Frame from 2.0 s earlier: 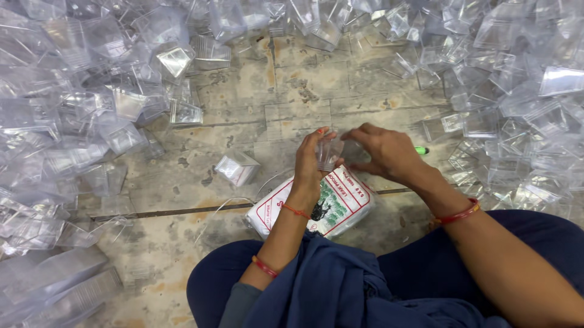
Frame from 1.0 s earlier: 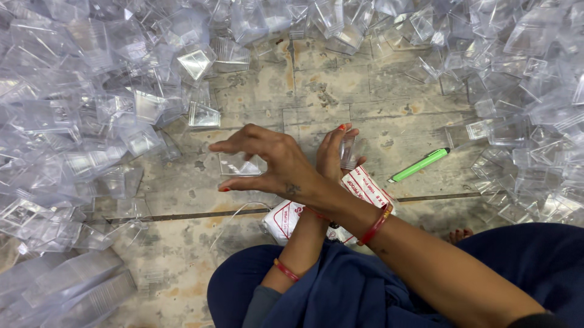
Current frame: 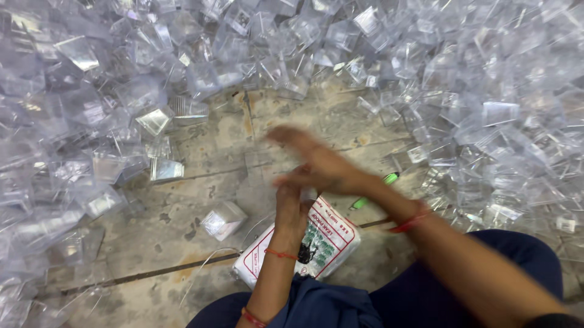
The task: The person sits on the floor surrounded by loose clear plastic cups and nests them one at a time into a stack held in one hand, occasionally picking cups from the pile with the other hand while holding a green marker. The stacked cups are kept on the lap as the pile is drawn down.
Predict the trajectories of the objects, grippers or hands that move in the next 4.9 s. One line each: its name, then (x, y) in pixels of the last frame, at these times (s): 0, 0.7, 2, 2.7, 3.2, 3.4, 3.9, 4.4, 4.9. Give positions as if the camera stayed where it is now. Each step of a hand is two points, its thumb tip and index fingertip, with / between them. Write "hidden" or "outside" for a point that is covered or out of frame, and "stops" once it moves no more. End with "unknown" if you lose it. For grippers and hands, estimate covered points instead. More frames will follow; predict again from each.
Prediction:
green marker-like cutter: (376, 190) (376, 190) (379, 171) (348, 153) (334, 163) (316, 189) (288, 189) (257, 190) (257, 190)
stack of nested clear cups: (301, 182) (296, 188) (279, 180) (277, 173) (274, 172) (262, 170) (272, 173) (286, 178) (292, 173)
left hand: (301, 173)/(304, 164) (300, 173)/(296, 166) (261, 161)/(272, 155) (252, 158)/(274, 155) (248, 157)/(267, 153) (236, 158)/(255, 148) (243, 154)/(267, 145) (263, 155)/(289, 153) (301, 162)/(297, 155)
right hand: (284, 183)/(277, 138) (402, 138)/(443, 72) (386, 194)/(375, 188) (363, 170)/(347, 155) (352, 180)/(341, 170) (326, 206)/(325, 211) (331, 174)/(323, 160) (329, 163)/(328, 160) (313, 163)/(310, 159)

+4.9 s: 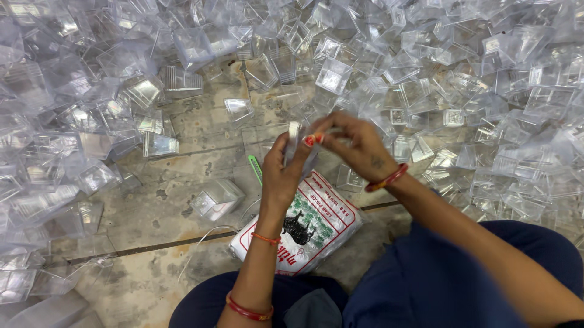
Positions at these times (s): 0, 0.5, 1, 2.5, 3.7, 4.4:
stack of nested clear cups: (297, 151) (249, 144) (309, 158) (287, 156) (293, 159) (310, 162)
clear plastic cup: hidden hidden hidden (353, 145) (336, 150) hidden
left hand: (306, 139)/(304, 132) (236, 132)/(247, 124) (316, 148)/(316, 138) (254, 136)/(286, 133) (271, 137)/(293, 137) (321, 152)/(318, 148)
right hand: (319, 140)/(316, 136) (302, 132)/(291, 127) (333, 120)/(323, 117) (346, 145)/(358, 131) (336, 151)/(339, 139) (343, 128)/(332, 134)

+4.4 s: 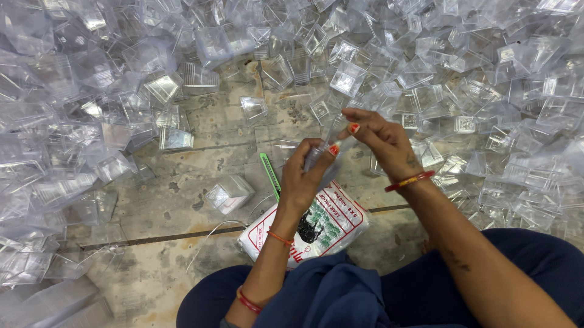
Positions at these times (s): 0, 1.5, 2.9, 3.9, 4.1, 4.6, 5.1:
stack of nested clear cups: (321, 162) (325, 160) (323, 164) (273, 151) (279, 152) (286, 155) (311, 163)
left hand: (333, 152)/(329, 148) (304, 152)/(324, 123) (310, 147)/(322, 129) (249, 132)/(263, 116) (252, 131)/(268, 118) (265, 133)/(279, 122) (308, 141)/(313, 132)
right hand: (355, 130)/(344, 135) (345, 134)/(333, 133) (343, 134)/(331, 136) (324, 154)/(323, 136) (316, 171)/(313, 141) (335, 134)/(325, 127) (379, 102)/(374, 112)

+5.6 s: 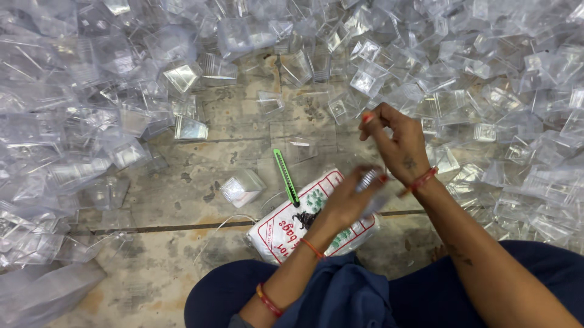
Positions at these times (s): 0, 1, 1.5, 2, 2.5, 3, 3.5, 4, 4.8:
stack of nested clear cups: (372, 187) (356, 175) (326, 164) (356, 175) (317, 160) (325, 160) (313, 160) (320, 151) (314, 149)
clear plastic cup: hidden hidden (361, 122) (361, 159) hidden hidden hidden hidden hidden
clear plastic cup: (269, 102) (269, 102) (269, 102) (269, 102) (269, 102) (269, 102) (263, 104) (318, 127) hidden
left hand: (384, 177)/(377, 165) (358, 156)/(358, 141) (306, 140)/(323, 133) (358, 163)/(353, 137) (290, 137)/(313, 130) (313, 136)/(314, 121) (298, 140)/(301, 129) (314, 134)/(307, 118) (311, 130)/(302, 116)
right hand: (365, 120)/(360, 129) (379, 145)/(374, 140) (375, 119)/(364, 119) (372, 153)/(357, 151) (323, 109)/(317, 101) (325, 104)/(336, 116) (270, 125)/(260, 106) (320, 116)/(312, 121) (374, 85)/(366, 84)

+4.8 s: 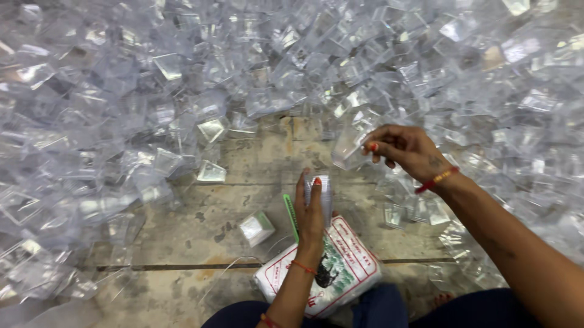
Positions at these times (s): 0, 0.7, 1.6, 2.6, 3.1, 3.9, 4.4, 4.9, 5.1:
stack of nested clear cups: (319, 199) (351, 201) (360, 204) (368, 204) (352, 202) (328, 200) (316, 201) (327, 206) (326, 208)
clear plastic cup: (350, 148) (370, 173) hidden hidden hidden hidden hidden hidden hidden
clear plastic cup: hidden hidden hidden hidden hidden (391, 158) (380, 197) (366, 200) (365, 200)
left hand: (318, 181)/(309, 168) (365, 207)/(350, 176) (373, 213)/(362, 176) (376, 217)/(367, 182) (366, 208)/(348, 176) (315, 181)/(328, 179) (296, 183)/(319, 170) (308, 188)/(333, 171) (308, 189)/(332, 172)
right hand: (373, 147)/(366, 145) (393, 183)/(387, 175) (389, 192)/(382, 189) (241, 241)/(210, 220) (290, 180)/(293, 150) (381, 164)/(402, 141) (369, 203)/(373, 185) (364, 199)/(357, 179) (366, 196)/(357, 181)

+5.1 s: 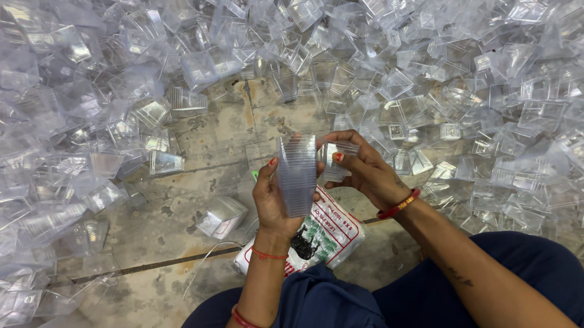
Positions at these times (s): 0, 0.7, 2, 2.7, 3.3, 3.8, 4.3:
stack of nested clear cups: (297, 175) (299, 175) (322, 174) (273, 157) (289, 157) (300, 155) (292, 153)
clear plastic cup: hidden hidden hidden (340, 182) (322, 180) (328, 170) (378, 133)
left hand: (273, 159)/(299, 134) (277, 155)/(297, 136) (325, 170)/(312, 137) (263, 158)/(238, 145) (291, 164)/(252, 143) (313, 170)/(265, 140) (278, 155)/(274, 150)
right hand: (339, 155)/(329, 140) (353, 139)/(341, 136) (388, 111)/(381, 113) (329, 205)/(328, 152) (321, 200)/(319, 132) (322, 187)/(326, 129) (348, 154)/(356, 110)

